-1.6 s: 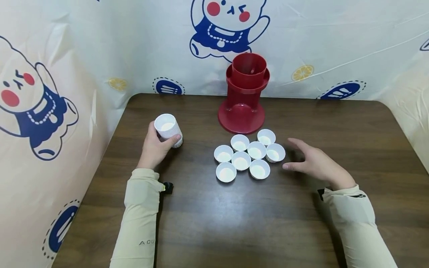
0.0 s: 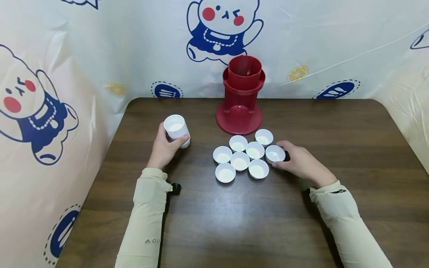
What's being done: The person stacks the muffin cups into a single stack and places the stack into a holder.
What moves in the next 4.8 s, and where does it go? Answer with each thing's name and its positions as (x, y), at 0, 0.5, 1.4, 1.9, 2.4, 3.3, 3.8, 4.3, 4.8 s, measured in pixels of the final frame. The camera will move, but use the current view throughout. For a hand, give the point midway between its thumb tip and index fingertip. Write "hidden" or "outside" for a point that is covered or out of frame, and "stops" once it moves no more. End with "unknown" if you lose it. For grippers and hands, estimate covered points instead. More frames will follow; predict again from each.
white muffin cup: (275, 155) (280, 148) (284, 139) (268, 138) (223, 128) (184, 116) (174, 119) (176, 125) (179, 124)
right hand: (269, 154) (274, 147) (276, 137) (261, 135) (217, 128) (177, 117) (166, 118) (169, 125) (199, 123)

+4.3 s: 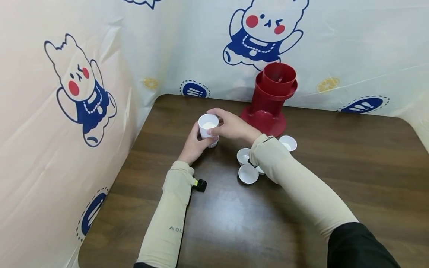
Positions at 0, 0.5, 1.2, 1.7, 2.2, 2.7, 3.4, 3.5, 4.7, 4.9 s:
white muffin cup: (288, 143) (288, 143) (288, 143) (288, 143) (291, 143) (291, 144) (300, 133) (298, 132) (245, 116) (232, 121)
right hand: (201, 122) (232, 123) (291, 139) (286, 141) (283, 141) (282, 143) (293, 134) (291, 132) (237, 117) (224, 120)

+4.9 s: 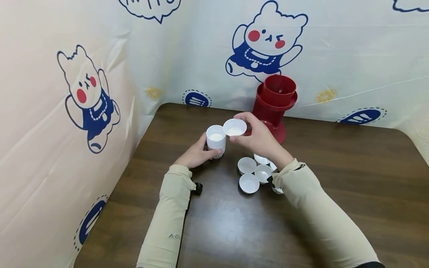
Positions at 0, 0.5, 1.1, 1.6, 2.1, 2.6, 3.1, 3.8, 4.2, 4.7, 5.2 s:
white muffin cup: (235, 129) (226, 126) (218, 127) (216, 133) stops
right hand: (227, 128) (218, 126) (210, 126) (209, 133) (228, 130) (265, 140) (285, 157) (278, 160) (281, 159) (280, 159) (287, 156)

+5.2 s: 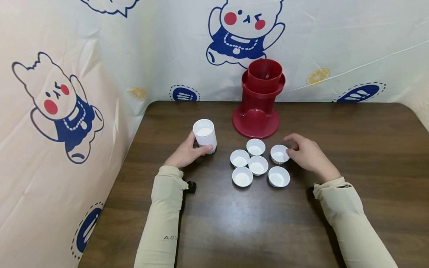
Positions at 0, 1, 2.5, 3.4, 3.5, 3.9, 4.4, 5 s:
white muffin cup: (280, 154) (283, 152) (284, 144) (258, 139) (252, 137) (226, 124) (214, 120) (204, 120)
right hand: (280, 145) (275, 150) (275, 142) (248, 139) (242, 137) (216, 125) (203, 121) (194, 120)

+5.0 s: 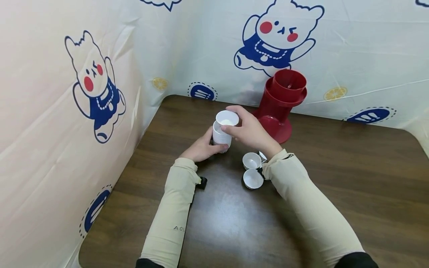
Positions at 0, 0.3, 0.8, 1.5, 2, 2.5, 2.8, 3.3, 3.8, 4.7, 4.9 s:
white muffin cup: (287, 184) (287, 184) (287, 184) (287, 184) (287, 184) (291, 182) (292, 182) (292, 182) (292, 183) (295, 168) (291, 163)
right hand: (218, 118) (216, 121) (214, 126) (244, 129) (271, 148) (278, 171) (282, 168) (289, 181) (284, 182) (288, 165) (283, 161)

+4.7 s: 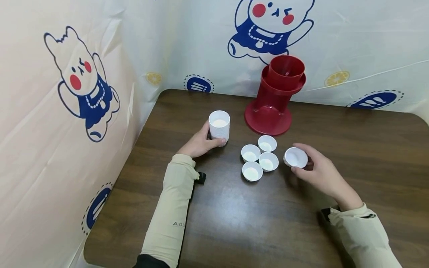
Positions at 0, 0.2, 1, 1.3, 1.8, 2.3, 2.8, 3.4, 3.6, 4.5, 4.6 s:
white muffin cup: (296, 159) (291, 154) (259, 133) (244, 120) (233, 117) (226, 114) (217, 112) (217, 119) stops
right hand: (287, 157) (282, 152) (252, 132) (237, 119) (226, 116) (220, 112) (211, 111) (211, 118) (213, 120) (248, 124) (255, 131)

